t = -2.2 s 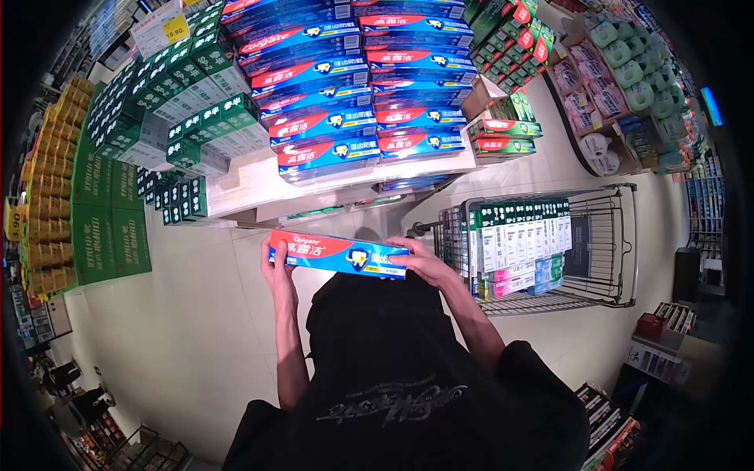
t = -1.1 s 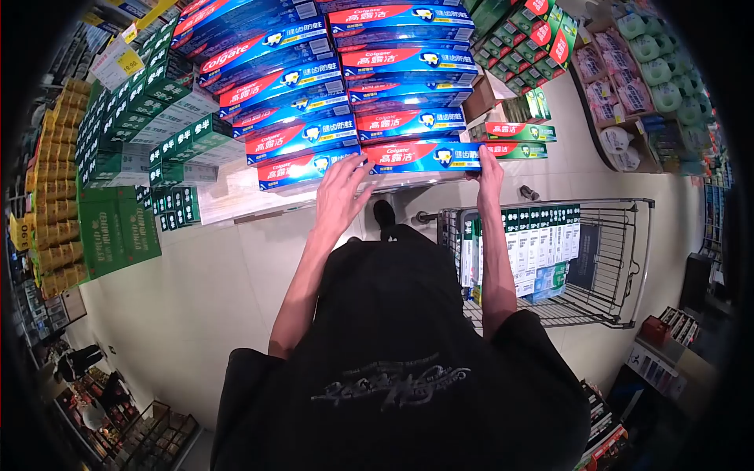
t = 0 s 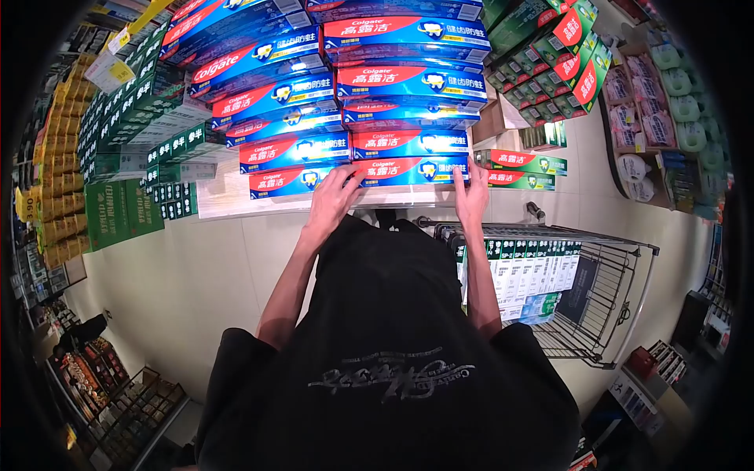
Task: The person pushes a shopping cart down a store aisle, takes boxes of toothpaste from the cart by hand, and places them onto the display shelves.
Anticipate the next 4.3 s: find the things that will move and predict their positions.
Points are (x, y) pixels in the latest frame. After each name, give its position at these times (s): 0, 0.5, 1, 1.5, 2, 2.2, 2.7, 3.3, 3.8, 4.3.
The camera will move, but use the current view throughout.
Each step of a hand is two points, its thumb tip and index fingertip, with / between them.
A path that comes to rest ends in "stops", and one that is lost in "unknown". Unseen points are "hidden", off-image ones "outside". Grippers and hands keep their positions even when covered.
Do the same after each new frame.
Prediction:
metal shopping cart: (554, 292) (554, 292) (554, 292) (554, 292) (554, 292) (554, 292) (525, 296) (526, 296) (514, 303) (510, 324)
left hand: (360, 191)/(362, 174) (348, 195)/(348, 178) (293, 196)/(241, 182) (292, 195)/(245, 182) (289, 202)/(248, 192) (367, 263)/(362, 258) outside/(281, 467) (217, 468)/(215, 450) (225, 306)/(228, 305) (210, 311)/(218, 312)
right hand: (457, 170)/(470, 158) (445, 186)/(466, 158) (436, 185)/(465, 156) (437, 184)/(464, 156) (446, 188)/(479, 164) (462, 236)/(483, 222) (430, 295)/(449, 290) (432, 292)/(452, 292) (445, 303)/(447, 303) (414, 333)/(419, 331)

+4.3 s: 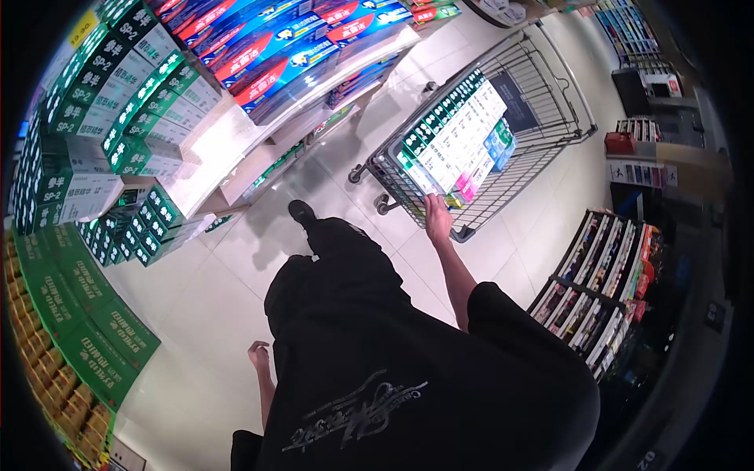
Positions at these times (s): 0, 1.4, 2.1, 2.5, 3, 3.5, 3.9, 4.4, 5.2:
green and white SP-2 toothpaste box: (417, 175) (417, 175) (393, 200) (421, 206) (422, 151) (184, 202) (205, 204) (171, 138) (147, 123)
left hand: (260, 349)/(267, 344) (239, 313)/(247, 304) (241, 287)/(250, 278) (249, 237)/(262, 226) (302, 200)/(311, 186) (218, 238)/(208, 212) (238, 262)/(219, 213) (196, 181)/(195, 171) (182, 152)/(132, 176)
right hand: (427, 199)/(429, 198) (409, 214)/(415, 218) (411, 218)/(412, 220) (450, 215)/(451, 215) (474, 174)/(458, 166) (249, 210)/(243, 208) (172, 136)/(169, 124) (146, 146)/(124, 113) (134, 132)/(113, 114)

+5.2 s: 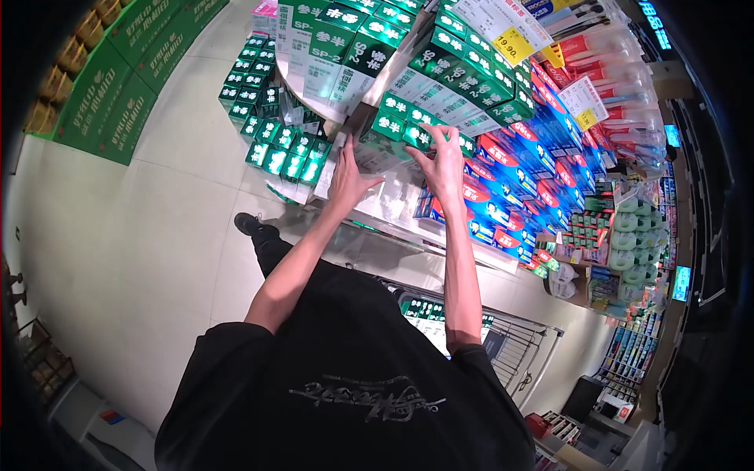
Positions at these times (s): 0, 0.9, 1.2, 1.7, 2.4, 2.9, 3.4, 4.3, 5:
green and white SP-2 toothpaste box: (409, 151) (402, 151) (396, 149) (379, 149) (393, 150) stops
green and white SP-2 toothpaste box: (404, 325) (404, 325) (404, 325) (404, 325) (404, 325) (404, 325) (395, 317) (413, 360) (335, 358)
left hand: (381, 178)/(349, 135) (372, 169)/(352, 137) (369, 168)/(353, 140) (369, 168)/(353, 154) (350, 241)/(348, 219) (209, 333)/(206, 328) (225, 328)/(222, 319) (287, 342)/(291, 326) (322, 367)/(317, 337)
right hand: (411, 152)/(424, 126) (379, 180)/(396, 166) (376, 182)/(386, 169) (368, 185)/(392, 168) (401, 263)/(405, 253) (395, 360)/(398, 358) (398, 337)/(389, 336) (384, 382)/(389, 367) (343, 377)/(392, 347)

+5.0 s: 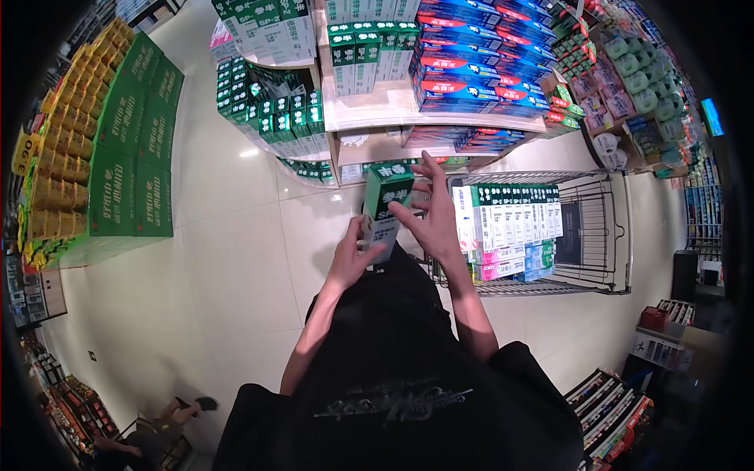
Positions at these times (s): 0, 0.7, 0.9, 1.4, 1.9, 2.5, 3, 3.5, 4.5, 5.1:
green and white SP-2 toothpaste box: (384, 208) (414, 85) (407, 65) (392, 62) (388, 64) (391, 68) (390, 74) (390, 75) (382, 70) (382, 70)
green and white SP-2 toothpaste box: (464, 219) (464, 219) (464, 219) (464, 219) (464, 219) (464, 219) (464, 219) (464, 219) (464, 219) (479, 214)
left hand: (385, 245)/(369, 218) (395, 114)/(380, 109) (393, 89)/(388, 87) (384, 85)/(381, 87) (383, 85)/(380, 90) (381, 81)/(375, 81) (376, 79)/(379, 80) (375, 81)/(379, 81) (315, 209)/(307, 213) (325, 283)/(321, 284)
right hand: (391, 205)/(424, 158) (415, 65)/(437, 36) (405, 48)/(427, 25) (389, 50)/(401, 26) (393, 51)/(393, 29) (393, 57)/(403, 37) (392, 81)/(396, 70) (394, 86)/(395, 72) (487, 220)/(491, 222) (478, 242)/(497, 235)

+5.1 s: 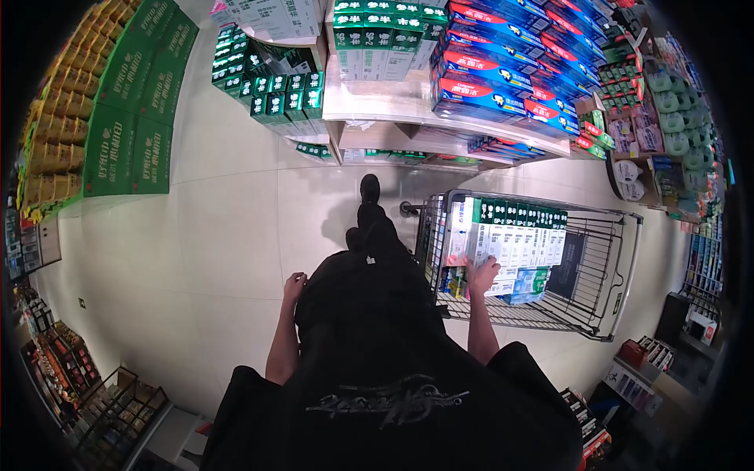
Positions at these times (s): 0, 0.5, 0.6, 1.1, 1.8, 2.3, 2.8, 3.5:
green and white SP-2 toothpaste box: (477, 232) (480, 232) (480, 232) (486, 237) (390, 225) (335, 229) (333, 197) (407, 84)
left hand: (305, 274)/(302, 272) (295, 279)/(294, 276) (296, 274)/(295, 272) (299, 259)/(298, 253) (393, 247)/(385, 212) (310, 218)/(317, 191) (285, 140)/(288, 120) (409, 39)/(395, 16)
right hand: (469, 261)/(491, 257) (467, 262)/(491, 261) (466, 262)/(490, 261) (477, 265)/(494, 264) (391, 286)/(417, 260) (359, 297)/(361, 261) (370, 267)/(362, 237) (442, 130)/(410, 130)

